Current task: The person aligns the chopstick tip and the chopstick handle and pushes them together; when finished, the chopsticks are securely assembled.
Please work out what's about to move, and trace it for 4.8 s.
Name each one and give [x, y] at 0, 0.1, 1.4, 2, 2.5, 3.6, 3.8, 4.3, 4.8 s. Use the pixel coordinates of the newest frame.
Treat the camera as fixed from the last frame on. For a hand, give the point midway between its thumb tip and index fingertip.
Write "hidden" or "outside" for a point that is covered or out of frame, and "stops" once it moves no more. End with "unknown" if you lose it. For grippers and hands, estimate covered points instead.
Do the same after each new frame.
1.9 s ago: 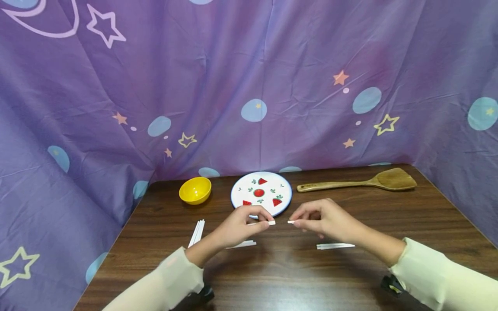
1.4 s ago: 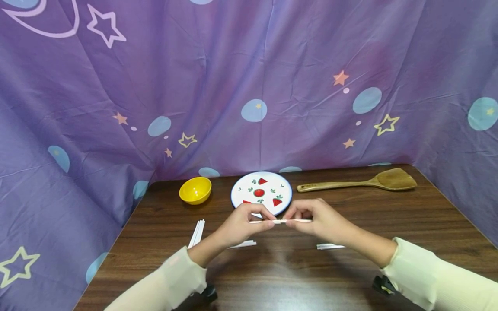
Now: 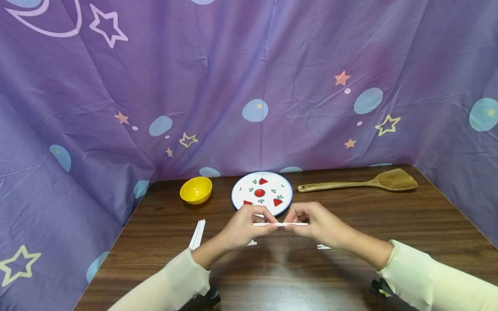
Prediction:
white chopstick half: [265, 225] [265, 224] [265, 232] [259, 244] [274, 257] [225, 267] [213, 266] [201, 263] [199, 263]
white chopstick half: [295, 224] [295, 224] [293, 232] [292, 224] [282, 224] [232, 230] [219, 230] [209, 232] [206, 233]
left hand: [283, 225] [283, 225] [283, 233] [279, 234] [285, 237] [240, 245] [228, 244] [220, 245] [218, 243]
right hand: [291, 226] [291, 226] [287, 234] [295, 222] [290, 205] [317, 232] [323, 236] [328, 241] [329, 241]

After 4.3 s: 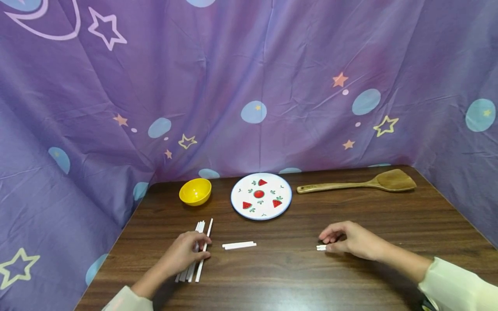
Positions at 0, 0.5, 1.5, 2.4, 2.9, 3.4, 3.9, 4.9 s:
white chopstick half: [237, 244] [237, 244] [237, 244] [237, 244] [239, 244] [239, 244] [241, 238] [260, 230]
white chopstick half: [333, 246] [333, 246] [333, 246] [333, 246] [333, 246] [333, 245] [332, 236] [306, 226]
left hand: [219, 246] [217, 245] [213, 244] [253, 238] [256, 242] [256, 243] [260, 236] [278, 228]
right hand: [327, 241] [328, 242] [329, 243] [328, 245] [328, 246] [329, 244] [325, 233] [299, 225]

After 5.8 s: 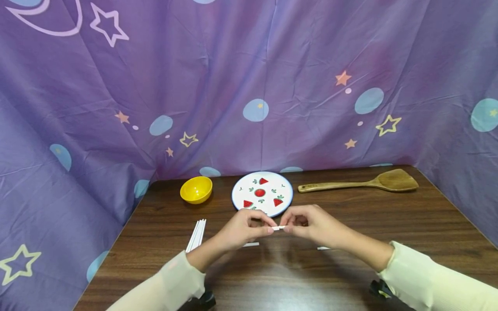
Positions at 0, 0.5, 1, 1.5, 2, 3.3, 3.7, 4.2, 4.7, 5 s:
white chopstick half: [264, 229] [264, 230] [264, 231] [265, 233] [266, 233] [267, 225] [265, 226] [264, 226] [263, 236] [274, 247]
white chopstick half: [294, 227] [294, 229] [294, 231] [294, 233] [295, 230] [295, 224] [294, 225] [293, 224] [294, 213] [282, 217]
right hand: [288, 226] [289, 228] [288, 231] [289, 233] [292, 233] [291, 224] [288, 225] [287, 225] [295, 209] [291, 198]

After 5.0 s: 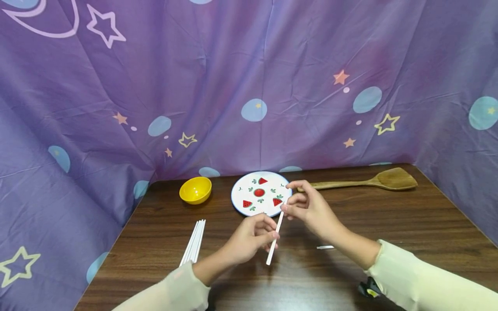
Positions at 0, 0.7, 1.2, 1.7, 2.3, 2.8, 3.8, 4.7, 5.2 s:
white chopstick half: [273, 247] [260, 259] [222, 265] [202, 263] [199, 263] [196, 264] hidden hidden hidden
white chopstick half: [281, 217] [264, 229] [230, 229] [210, 229] [206, 234] [203, 233] hidden [203, 234] [203, 234]
left hand: [285, 229] [274, 232] [238, 241] [218, 241] [216, 241] [213, 245] [229, 233] [254, 244] [259, 241]
right hand: [290, 197] [293, 207] [314, 222] [326, 230] [326, 233] [327, 240] [327, 243] [327, 243] [321, 237]

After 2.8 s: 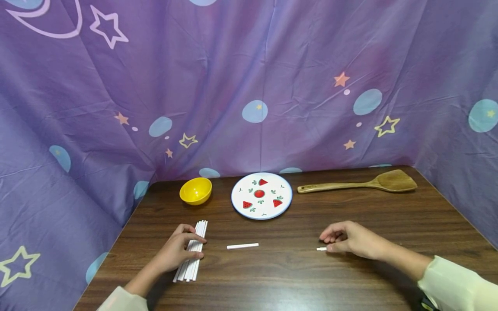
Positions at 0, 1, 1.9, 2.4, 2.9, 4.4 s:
white chopstick half: [243, 246] [243, 246] [244, 247] [247, 244] [266, 237] [265, 225]
white chopstick half: [334, 249] [334, 249] [332, 247] [327, 242] [309, 237] [296, 225]
left hand: [214, 246] [230, 233] [254, 245] [259, 242] [281, 236] [284, 224]
right hand: [327, 242] [327, 244] [327, 244] [321, 239] [306, 235] [293, 226]

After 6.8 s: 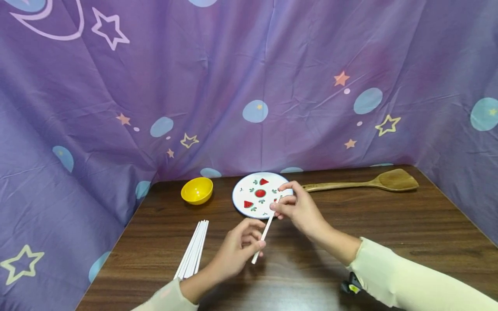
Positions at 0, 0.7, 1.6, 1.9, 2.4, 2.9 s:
white chopstick half: [259, 248] [226, 264] [203, 262] stops
white chopstick half: [271, 219] [231, 228] [208, 232] stops
left hand: [272, 233] [237, 264] [214, 265] stops
right hand: [281, 198] [237, 217] [217, 225] stops

